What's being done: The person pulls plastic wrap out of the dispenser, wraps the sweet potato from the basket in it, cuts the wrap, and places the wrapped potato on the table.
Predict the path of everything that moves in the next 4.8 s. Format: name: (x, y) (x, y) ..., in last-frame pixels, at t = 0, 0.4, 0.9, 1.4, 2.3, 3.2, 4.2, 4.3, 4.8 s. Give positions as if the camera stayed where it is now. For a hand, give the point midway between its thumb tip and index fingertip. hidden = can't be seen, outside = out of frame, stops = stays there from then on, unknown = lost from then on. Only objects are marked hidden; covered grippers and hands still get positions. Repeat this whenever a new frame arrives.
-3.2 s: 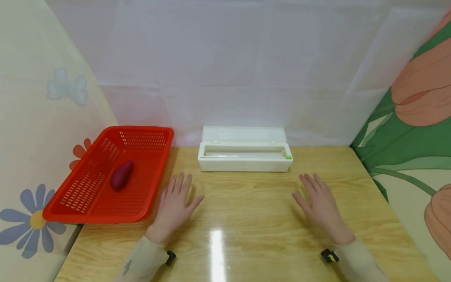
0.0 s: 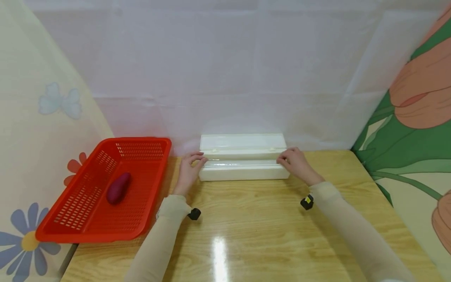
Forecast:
clear plastic wrap sheet: (243, 163) (243, 161) (244, 159) (245, 157) (247, 159) (251, 172) (250, 208) (251, 210) (250, 218)
left hand: (199, 159) (199, 157) (198, 154) (194, 152) (186, 154) (174, 175) (178, 241) (179, 247) (190, 272)
right hand: (270, 161) (270, 156) (275, 153) (279, 150) (294, 151) (314, 176) (316, 243) (312, 247) (299, 268)

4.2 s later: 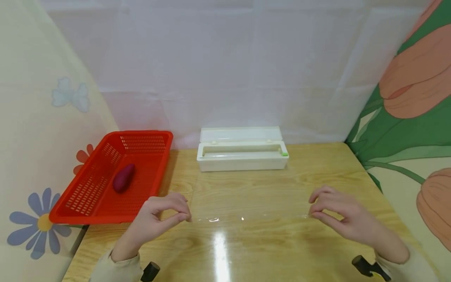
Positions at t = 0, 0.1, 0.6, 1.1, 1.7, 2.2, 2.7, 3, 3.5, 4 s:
clear plastic wrap sheet: (247, 190) (247, 193) (247, 203) (245, 205) stops
left hand: (181, 218) (182, 224) (192, 249) (197, 256) (197, 258) (198, 255) (198, 256) (197, 256) (196, 252) (175, 210)
right hand: (304, 217) (302, 222) (291, 245) (283, 250) (282, 246) (278, 239) (279, 239) (278, 236) stops

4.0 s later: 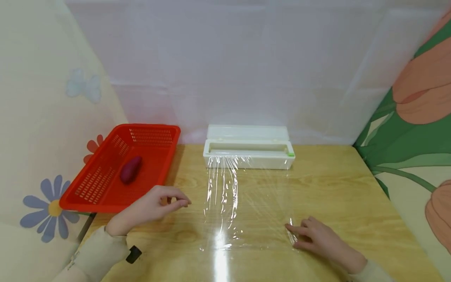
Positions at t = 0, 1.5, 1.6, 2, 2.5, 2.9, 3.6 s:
purple sweet potato: (130, 169) (130, 169) (130, 169) (133, 170) (140, 158) (146, 149) (171, 146)

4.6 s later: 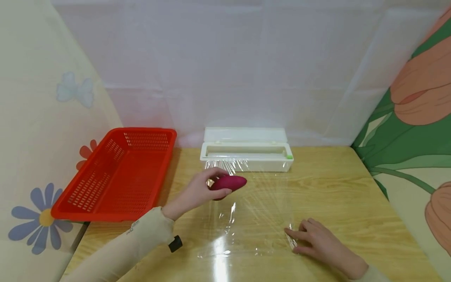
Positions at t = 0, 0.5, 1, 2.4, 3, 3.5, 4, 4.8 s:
purple sweet potato: (228, 185) (243, 210) (251, 227) (249, 232) (248, 230) stops
left hand: (222, 184) (238, 210) (246, 227) (241, 230) (238, 229) (238, 226) (240, 226) (239, 229)
right hand: (280, 240) (280, 240) (280, 240) (279, 238) (270, 250) (262, 249) (261, 245) (264, 233)

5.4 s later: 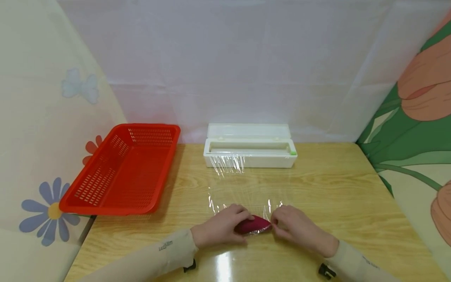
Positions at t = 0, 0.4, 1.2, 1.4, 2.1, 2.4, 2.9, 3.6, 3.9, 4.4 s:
purple sweet potato: (252, 225) (253, 222) (253, 214) (251, 213) (248, 211) (248, 211) (248, 209) (250, 204) (250, 203) (248, 199)
clear plastic wrap sheet: (250, 195) (250, 193) (250, 188) (250, 188) (250, 186) (250, 186) (250, 185) (250, 183) stops
left hand: (244, 231) (243, 224) (240, 209) (239, 207) (233, 215) (231, 214) (234, 207) (237, 200) (238, 203) (235, 199)
right hand: (266, 227) (267, 225) (264, 212) (255, 213) (245, 214) (246, 213) (246, 210) (247, 206) (248, 203) (249, 201)

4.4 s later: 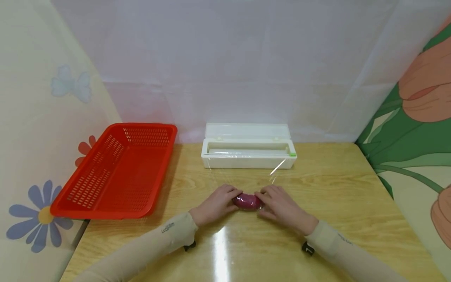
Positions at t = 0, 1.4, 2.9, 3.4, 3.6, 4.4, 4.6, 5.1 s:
purple sweet potato: (247, 201) (248, 188) (250, 182) (254, 182) stops
clear plastic wrap sheet: (249, 181) (248, 174) (250, 171) (260, 172) stops
left hand: (234, 201) (233, 188) (229, 180) (229, 178) (230, 174) (246, 160) (256, 156) (278, 152)
right hand: (248, 203) (250, 192) (252, 185) (270, 168) (281, 156) stops

